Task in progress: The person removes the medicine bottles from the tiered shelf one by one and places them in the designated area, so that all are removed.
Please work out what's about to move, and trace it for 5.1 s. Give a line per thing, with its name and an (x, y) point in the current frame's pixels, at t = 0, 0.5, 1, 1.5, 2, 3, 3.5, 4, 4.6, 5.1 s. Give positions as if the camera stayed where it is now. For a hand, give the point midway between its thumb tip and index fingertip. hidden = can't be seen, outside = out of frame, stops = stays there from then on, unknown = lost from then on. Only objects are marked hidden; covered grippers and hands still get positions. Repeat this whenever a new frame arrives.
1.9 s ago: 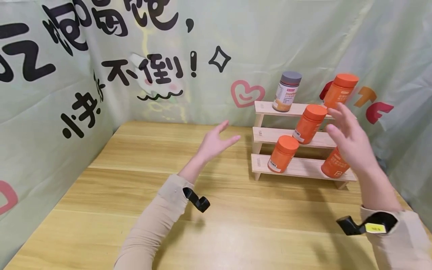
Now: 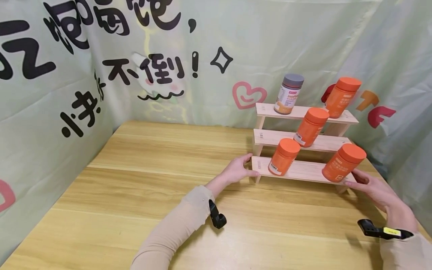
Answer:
three-tier wooden shelf: (303, 141) (295, 141) (281, 141) (260, 141) (241, 140) (223, 139) stops
gray-capped bottle with white label: (289, 94) (281, 93) (265, 93) (243, 93) (222, 92) (204, 90) stops
orange medicine bottle: (342, 97) (335, 97) (318, 98) (296, 97) (274, 96) (254, 93) stops
orange medicine bottle: (311, 127) (302, 127) (285, 127) (264, 127) (242, 125) (223, 122) stops
orange medicine bottle: (283, 157) (274, 156) (257, 157) (235, 157) (214, 155) (195, 152) stops
orange medicine bottle: (344, 163) (335, 163) (317, 164) (295, 163) (272, 161) (252, 157) stops
left hand: (260, 164) (253, 163) (237, 163) (216, 164) (196, 163) (180, 160) stops
right hand: (352, 173) (347, 176) (333, 179) (312, 178) (290, 175) (271, 170) (294, 144) (288, 107) (265, 86) (259, 87)

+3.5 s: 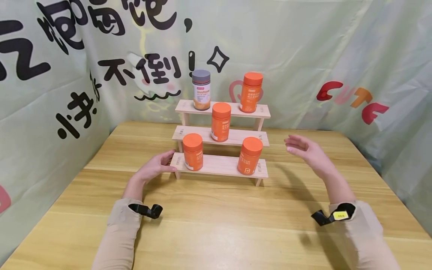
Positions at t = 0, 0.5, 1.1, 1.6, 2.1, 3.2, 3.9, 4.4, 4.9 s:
orange medicine bottle: (251, 92) (251, 92) (250, 93) (250, 93) (256, 93) (294, 115) (292, 139) (288, 143) (287, 144)
right hand: (291, 141) (284, 105) (261, 85) (255, 85) (262, 85) (301, 109) (299, 134) (295, 139) (295, 140)

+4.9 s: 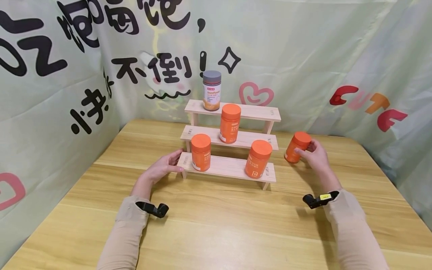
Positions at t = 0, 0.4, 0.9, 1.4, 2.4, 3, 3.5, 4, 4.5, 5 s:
right hand: (305, 144) (307, 145) (319, 143) (326, 130) (306, 96) (270, 80) (244, 76) (227, 75) (217, 79) (215, 81)

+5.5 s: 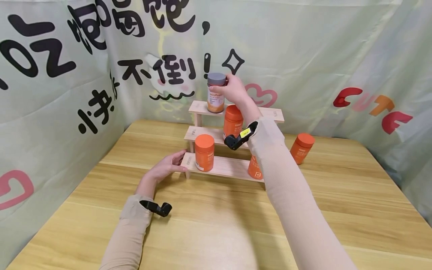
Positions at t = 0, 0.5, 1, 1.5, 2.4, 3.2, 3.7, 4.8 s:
gray-capped bottle with white label: (216, 93) (221, 90) (240, 79) (265, 80) (318, 102) (340, 134) (338, 147) (331, 154)
right hand: (218, 83) (224, 80) (244, 69) (272, 70) (327, 92) (351, 126) (347, 141) (339, 148)

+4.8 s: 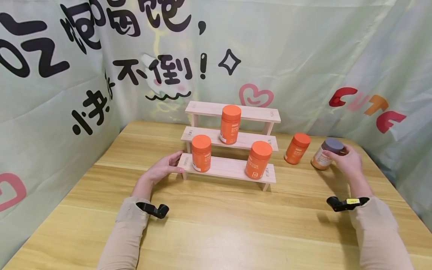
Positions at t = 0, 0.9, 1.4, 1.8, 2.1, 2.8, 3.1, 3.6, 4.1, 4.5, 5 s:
right hand: (335, 148) (344, 150) (354, 141) (351, 130) (337, 124) (289, 114) (272, 114) (252, 115) (238, 115) (234, 116) (234, 116)

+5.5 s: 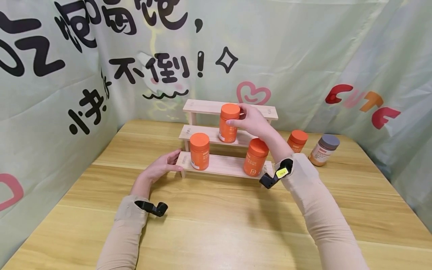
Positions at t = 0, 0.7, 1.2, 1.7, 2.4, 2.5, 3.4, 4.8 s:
orange medicine bottle: (229, 123) (246, 120) (266, 120) (290, 122) (315, 136) (317, 138) (321, 156) (316, 163)
right hand: (233, 115) (251, 111) (273, 111) (299, 113) (325, 127) (327, 130) (332, 151) (326, 158)

